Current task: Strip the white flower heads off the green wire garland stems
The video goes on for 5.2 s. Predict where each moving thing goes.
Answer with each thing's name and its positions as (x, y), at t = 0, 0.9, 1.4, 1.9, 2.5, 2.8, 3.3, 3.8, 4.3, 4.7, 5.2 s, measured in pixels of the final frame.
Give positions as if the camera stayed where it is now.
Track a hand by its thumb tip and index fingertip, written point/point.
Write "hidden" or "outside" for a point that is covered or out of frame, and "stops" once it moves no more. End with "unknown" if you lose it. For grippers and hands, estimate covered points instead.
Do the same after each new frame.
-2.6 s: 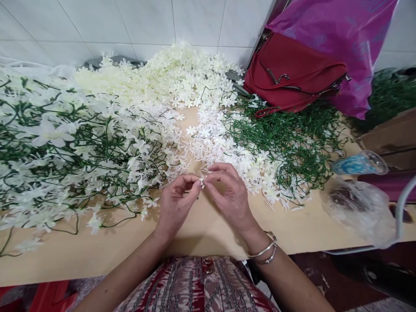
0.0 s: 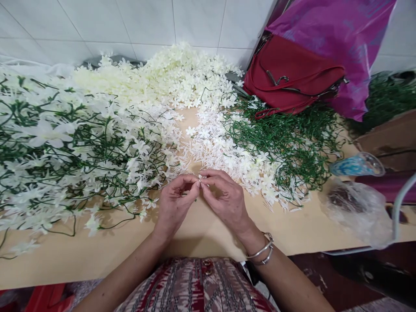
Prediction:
right hand: (203, 184)/(198, 184) (205, 182)/(205, 177) (208, 179)/(209, 178) (208, 180)/(210, 182) (204, 182)/(200, 184) (206, 182)/(201, 186) (207, 183)/(202, 187) (208, 182)/(204, 187) (207, 186)/(207, 188) (207, 189)/(209, 188) (207, 187)/(211, 186)

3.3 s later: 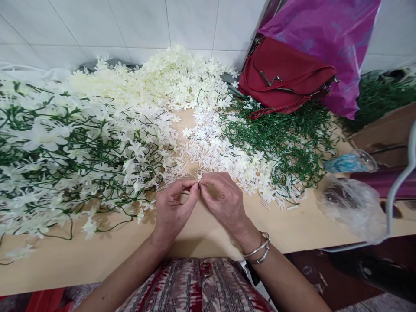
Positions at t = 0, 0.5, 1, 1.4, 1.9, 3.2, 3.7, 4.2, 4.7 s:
small white flower head: (199, 176) (199, 177) (199, 177) (199, 179) (200, 179) (186, 176) (189, 177) (200, 184) hidden
left hand: (196, 186)/(199, 184) (199, 186)/(200, 187) (199, 186)/(200, 186) (197, 186)/(201, 188) (198, 187)/(198, 188) (186, 176)/(182, 173) (190, 177)/(188, 168) (197, 187)/(206, 171) (200, 192)/(211, 173)
right hand: (203, 183)/(198, 187) (204, 182)/(201, 187) (203, 186)/(204, 188) (203, 189)/(205, 188) (204, 187)/(207, 186) (213, 172)/(205, 174) (201, 183)/(200, 186) (202, 185)/(204, 190) (202, 182)/(203, 181)

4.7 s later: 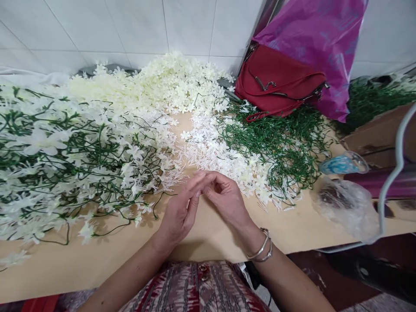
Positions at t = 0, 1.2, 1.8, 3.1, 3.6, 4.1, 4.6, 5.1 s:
small white flower head: hidden (240, 168) (233, 169) (206, 185) (204, 189) stops
green wire stem: hidden (184, 197) (193, 190) (191, 208) (191, 210) (190, 213) stops
left hand: (198, 194)/(208, 176) (206, 150)/(205, 151) (194, 170)/(185, 173) (196, 190)/(195, 187) (198, 191)/(198, 191) stops
right hand: (200, 185)/(200, 184) (248, 163)/(251, 167) (238, 165)/(242, 167) (205, 185)/(206, 185) (202, 187)/(204, 191) stops

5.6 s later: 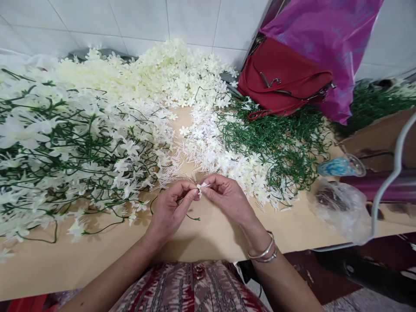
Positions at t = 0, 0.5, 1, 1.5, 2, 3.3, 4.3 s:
small white flower head: (200, 188) (212, 197) (212, 199) (212, 199) (212, 199) (212, 199) (212, 219)
green wire stem: (188, 214) (195, 218) (186, 214) (186, 214) (186, 214) (202, 201) (193, 215)
small white flower head: hidden (221, 162) (198, 189) (188, 182) (187, 180) (221, 169) (202, 193)
left hand: (195, 191)/(196, 193) (203, 200)/(209, 196) (193, 191)/(199, 183) (186, 182)/(184, 182) (184, 181)/(185, 179) (208, 226)/(207, 228) (195, 198)/(196, 195)
right hand: (199, 190)/(202, 190) (226, 164)/(223, 162) (203, 186)/(204, 185) (199, 168)/(195, 173) (195, 184)/(195, 188) (222, 163)/(226, 166) (201, 193)/(205, 194)

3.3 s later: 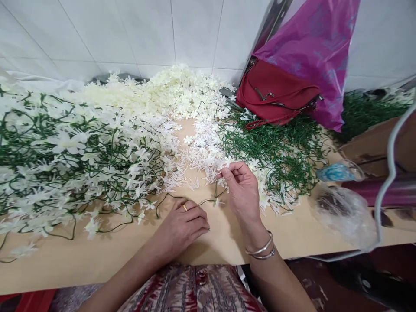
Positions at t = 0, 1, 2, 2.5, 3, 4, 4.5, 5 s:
small white flower head: (217, 202) (214, 221) (213, 220) (210, 218) (209, 211) hidden hidden hidden
green wire stem: (204, 203) (196, 215) (194, 217) (194, 214) (193, 211) hidden hidden hidden
small white flower head: (221, 172) (204, 195) (198, 194) (198, 190) (199, 192) hidden hidden hidden
green wire stem: (164, 198) (164, 198) (164, 198) (164, 198) (164, 198) (164, 198) (183, 200) (184, 216)
left hand: (210, 227)/(209, 229) (198, 199)/(199, 198) (196, 196)/(197, 199) (194, 193)/(196, 196) (194, 195)/(195, 197) (147, 180)/(137, 165) (181, 202)/(190, 196) (196, 199)/(198, 200)
right hand: (222, 167)/(225, 170) (203, 194)/(207, 196) (196, 193)/(202, 195) (203, 185)/(197, 183) (196, 193)/(201, 195) (205, 183)/(207, 181) (205, 183)/(204, 184) (206, 182)/(202, 187)

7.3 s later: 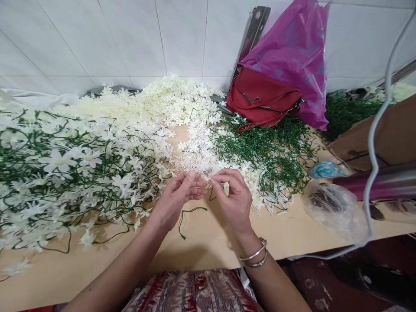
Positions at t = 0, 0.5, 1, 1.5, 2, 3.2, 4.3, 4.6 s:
green wire stem: (185, 212) (185, 212) (185, 212) (185, 212) (199, 208) (178, 221) stops
small white flower head: (207, 184) (195, 176) (203, 178) (207, 178) (218, 180) (198, 194) stops
left hand: (199, 171)/(200, 180) (196, 176)/(192, 176) (203, 181)/(201, 182) (200, 181)/(201, 179) (204, 209)/(206, 208) (193, 197)/(195, 198) stops
right hand: (213, 180)/(210, 180) (208, 184)/(204, 182) (205, 184)/(205, 183) (210, 179)/(211, 181) (219, 174)/(221, 179) (196, 193)/(202, 198) (197, 191)/(199, 193) (195, 194)/(199, 195)

